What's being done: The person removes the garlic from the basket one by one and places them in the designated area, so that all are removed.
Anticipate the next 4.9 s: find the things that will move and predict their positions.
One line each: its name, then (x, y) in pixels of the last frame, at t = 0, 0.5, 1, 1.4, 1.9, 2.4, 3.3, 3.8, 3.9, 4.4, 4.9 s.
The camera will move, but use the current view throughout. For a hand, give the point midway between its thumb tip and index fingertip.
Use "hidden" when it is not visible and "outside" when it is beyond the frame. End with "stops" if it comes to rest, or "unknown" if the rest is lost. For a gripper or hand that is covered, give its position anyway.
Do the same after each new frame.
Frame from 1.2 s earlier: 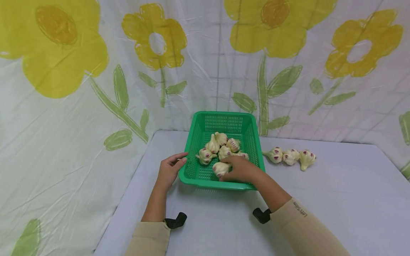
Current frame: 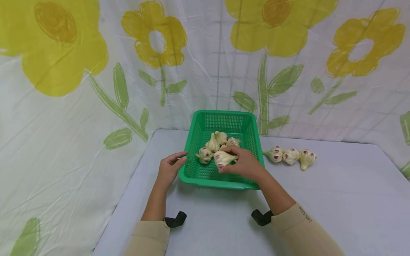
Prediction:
white garlic bulb with purple streaks: (223, 159) (225, 158) (226, 157) (228, 157) (237, 152) (262, 149) (324, 148) (336, 156) (336, 156) (335, 159) (330, 161)
right hand: (215, 160) (217, 159) (218, 159) (220, 159) (229, 152) (254, 149) (317, 147) (327, 154) (328, 154) (327, 158) (327, 161)

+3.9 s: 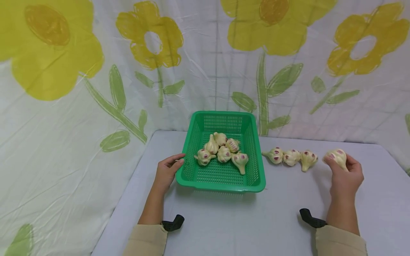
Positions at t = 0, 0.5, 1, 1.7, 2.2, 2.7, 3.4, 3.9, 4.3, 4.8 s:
white garlic bulb with purple streaks: (338, 158) (336, 161) (331, 162) (327, 163) (327, 163) (326, 163) (326, 163) (326, 164) (323, 165) (323, 165)

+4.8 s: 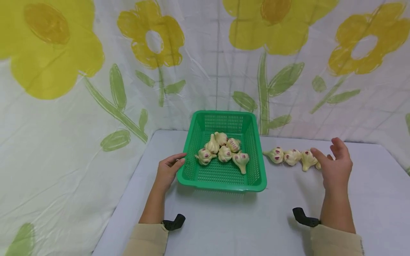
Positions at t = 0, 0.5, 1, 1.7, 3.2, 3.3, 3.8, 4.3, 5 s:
white garlic bulb with purple streaks: (241, 161) (241, 161) (241, 161) (228, 161) (224, 170) (224, 171) (224, 168) (223, 162) (225, 153)
right hand: (319, 142) (256, 138) (226, 147) (226, 161) (221, 170) (221, 170) (220, 166) (219, 160) (222, 151)

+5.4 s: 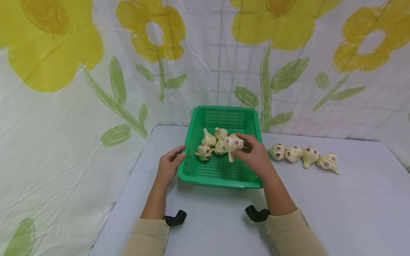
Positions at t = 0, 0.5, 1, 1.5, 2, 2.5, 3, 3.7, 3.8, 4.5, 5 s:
white garlic bulb with purple streaks: (233, 145) (239, 141) (252, 139) (291, 138) (345, 144) (359, 162) (354, 170) (349, 170) stops
right hand: (229, 142) (236, 138) (250, 137) (289, 136) (342, 142) (359, 162) (354, 168) (350, 167) stops

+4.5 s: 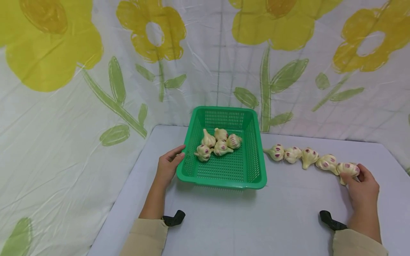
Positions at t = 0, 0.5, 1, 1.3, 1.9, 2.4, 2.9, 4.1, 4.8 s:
right hand: (349, 168) (349, 168) (348, 168) (348, 167) (348, 167) (353, 160) (317, 137) (200, 129) (199, 147)

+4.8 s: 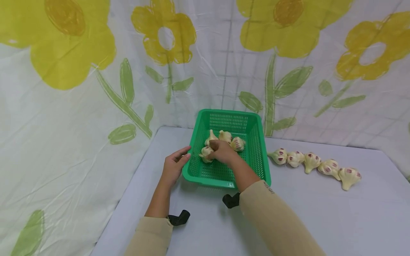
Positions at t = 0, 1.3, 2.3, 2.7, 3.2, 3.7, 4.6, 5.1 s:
white garlic bulb with purple streaks: (207, 154) (206, 161) (204, 154) (204, 150) (202, 151) (209, 145) (290, 149) (284, 162)
right hand: (204, 148) (198, 160) (198, 151) (198, 148) (196, 148) (203, 142) (286, 144) (282, 159)

